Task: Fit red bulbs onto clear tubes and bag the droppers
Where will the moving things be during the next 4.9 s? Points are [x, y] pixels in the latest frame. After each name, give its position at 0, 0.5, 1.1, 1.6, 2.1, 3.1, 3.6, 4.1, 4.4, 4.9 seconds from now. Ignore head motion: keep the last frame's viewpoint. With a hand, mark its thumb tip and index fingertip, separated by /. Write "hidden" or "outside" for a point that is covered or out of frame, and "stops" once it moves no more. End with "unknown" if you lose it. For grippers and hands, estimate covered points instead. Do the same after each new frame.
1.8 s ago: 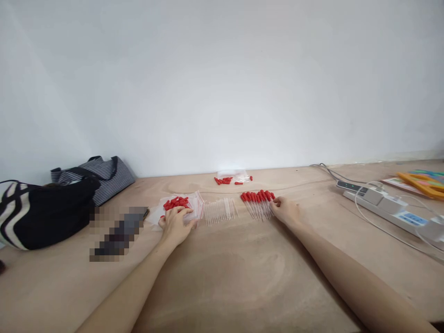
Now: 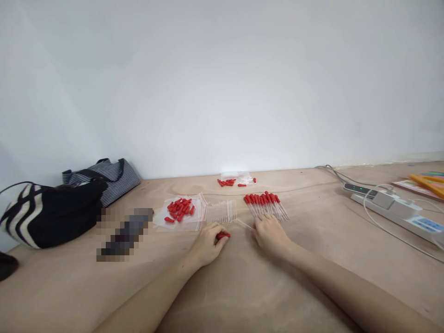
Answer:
red rubber bulb: [223, 235] [224, 236] [227, 231] [226, 237] [226, 240] [223, 236] [240, 202] stops
clear glass tube: [245, 225] [246, 231] [239, 232] [238, 236] [238, 239] [237, 234] [248, 208] stops
red rubber bulb: hidden hidden hidden hidden hidden hidden hidden [191, 211] [190, 211] [202, 210]
left hand: [225, 237]/[229, 239] [228, 236]/[233, 237] [229, 234]/[231, 235] [231, 239]/[230, 241] [232, 240]/[232, 244] [229, 237]/[228, 240] [205, 220]/[202, 210] [191, 214]/[191, 209] [193, 212]/[191, 211] [201, 213]/[200, 212]
right hand: [254, 228]/[254, 229] [247, 233]/[246, 234] [244, 232]/[244, 236] [243, 235]/[241, 240] [243, 236]/[241, 244] [243, 233]/[240, 238] [253, 210]/[254, 218] [248, 209]/[249, 210] [243, 209]/[247, 211] [239, 205]/[245, 212]

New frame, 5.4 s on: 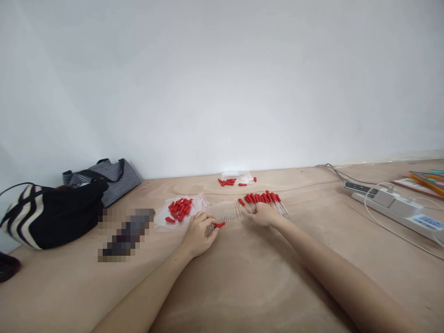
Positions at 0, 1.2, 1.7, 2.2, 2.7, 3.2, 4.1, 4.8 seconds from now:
red rubber bulb: [219, 225] [228, 232] [228, 232] [227, 238] [228, 233] [227, 236] [231, 237] [231, 240]
clear glass tube: [246, 214] [241, 232] [241, 232] [240, 237] [241, 229] [240, 235] [243, 236] [238, 239]
left hand: [216, 228]/[219, 227] [230, 235]/[233, 236] [230, 234]/[232, 235] [232, 240]/[236, 239] [234, 235]/[235, 226] [233, 238]/[236, 234] [232, 238]/[238, 235] [235, 239]/[236, 244]
right hand: [246, 213]/[254, 223] [250, 233]/[248, 237] [250, 233]/[247, 237] [247, 237]/[244, 242] [248, 230]/[247, 234] [246, 234]/[244, 240] [246, 239]/[246, 241] [243, 237]/[246, 248]

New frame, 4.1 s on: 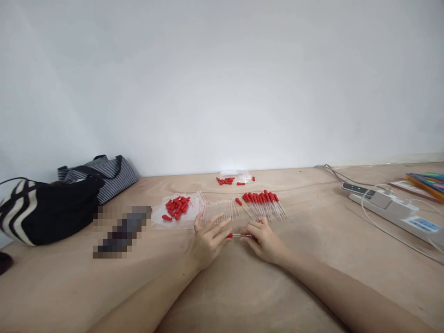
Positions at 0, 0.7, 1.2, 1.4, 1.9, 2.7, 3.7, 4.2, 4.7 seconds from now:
red rubber bulb: [228, 236] [227, 239] [222, 234] [234, 209] [243, 201] hidden [242, 201] stops
clear glass tube: [239, 235] [235, 238] [235, 235] [244, 217] [248, 208] hidden hidden hidden hidden
red rubber bulb: hidden hidden hidden hidden hidden hidden hidden [187, 204] [228, 238]
left hand: [228, 237]/[235, 234] [232, 238]/[232, 243] [227, 233]/[227, 233] [212, 222]/[207, 206] [188, 213]/[184, 210] [185, 207]/[183, 207] [178, 208]/[180, 210] [185, 205]/[187, 205] [227, 241]/[233, 236]
right hand: [242, 238]/[242, 241] [239, 236]/[242, 247] [241, 236]/[243, 238] [247, 221]/[251, 226] [251, 207]/[252, 212] [235, 203]/[238, 207] [248, 240]/[246, 237] [250, 235]/[250, 237] [246, 238]/[243, 234]

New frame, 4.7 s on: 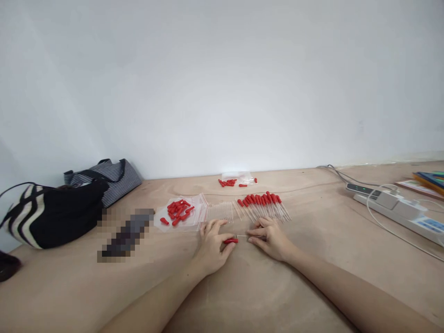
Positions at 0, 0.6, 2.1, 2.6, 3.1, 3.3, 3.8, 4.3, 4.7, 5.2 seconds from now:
red rubber bulb: [231, 240] [231, 234] [230, 240] [228, 239] [229, 239] [230, 239] [229, 237] [244, 201] hidden hidden
clear glass tube: [246, 236] [243, 234] [240, 240] [236, 239] [240, 240] [240, 239] [239, 239] [249, 209] hidden hidden
red rubber bulb: hidden hidden hidden hidden hidden hidden hidden hidden [186, 213] [223, 232]
left hand: [230, 244]/[236, 239] [230, 234]/[234, 236] [232, 239]/[234, 244] [230, 239]/[232, 244] [228, 240]/[232, 237] [228, 240]/[232, 239] [229, 239]/[233, 241] [192, 218]/[191, 209] [187, 215]/[185, 216] [221, 234]/[223, 235]
right hand: [249, 240]/[246, 237] [250, 235]/[249, 240] [246, 238]/[247, 248] [238, 236]/[240, 248] [241, 242]/[239, 242] [243, 240]/[243, 243] [242, 238]/[243, 244] [252, 207]/[251, 209] [244, 210]/[244, 212] [237, 208]/[240, 209]

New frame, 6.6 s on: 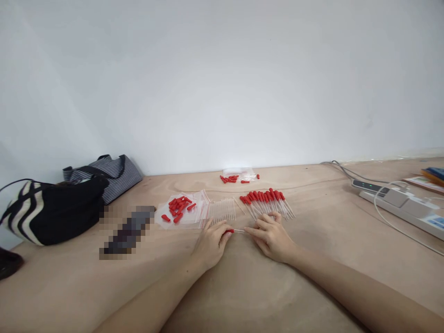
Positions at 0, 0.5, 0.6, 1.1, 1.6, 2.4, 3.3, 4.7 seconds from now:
red rubber bulb: [230, 231] [228, 232] [228, 233] [231, 236] [230, 238] [241, 200] hidden hidden
clear glass tube: [241, 230] [239, 232] [239, 233] [240, 236] [239, 237] [251, 210] hidden hidden
red rubber bulb: hidden hidden hidden hidden hidden hidden [191, 208] [226, 224]
left hand: [229, 233]/[234, 234] [230, 233]/[233, 236] [230, 234]/[234, 237] [232, 235]/[235, 241] [232, 237]/[235, 243] [216, 222]/[215, 207] [189, 212]/[189, 206] [222, 228]/[227, 225]
right hand: [254, 235]/[243, 231] [251, 232]/[244, 233] [252, 232]/[244, 234] [249, 236]/[245, 239] [243, 234]/[245, 242] [256, 214]/[256, 219] [238, 201]/[242, 202] [244, 200]/[246, 203]

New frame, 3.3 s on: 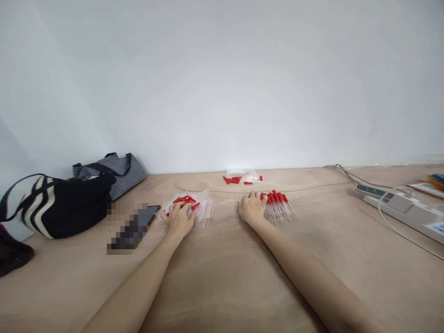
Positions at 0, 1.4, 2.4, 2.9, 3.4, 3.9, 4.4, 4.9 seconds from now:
red rubber bulb: [195, 206] [230, 223] [240, 231] [239, 234] [238, 238] [236, 237] [235, 235] [244, 201]
clear glass tube: hidden [243, 197] [253, 233] [249, 234] [246, 236] [244, 236] [245, 236] [249, 209]
left hand: [193, 210]/[193, 205] [226, 227]/[231, 225] [239, 232]/[243, 235] [241, 235]/[243, 240] [241, 237]/[242, 243] [242, 238]/[242, 239] [239, 235]/[237, 238] [196, 209]/[192, 205]
right hand: [242, 202]/[245, 202] [248, 201]/[249, 203] [260, 236]/[256, 237] [258, 237]/[250, 237] [253, 234]/[251, 239] [249, 233]/[251, 242] [250, 235]/[250, 238] [249, 207]/[253, 212]

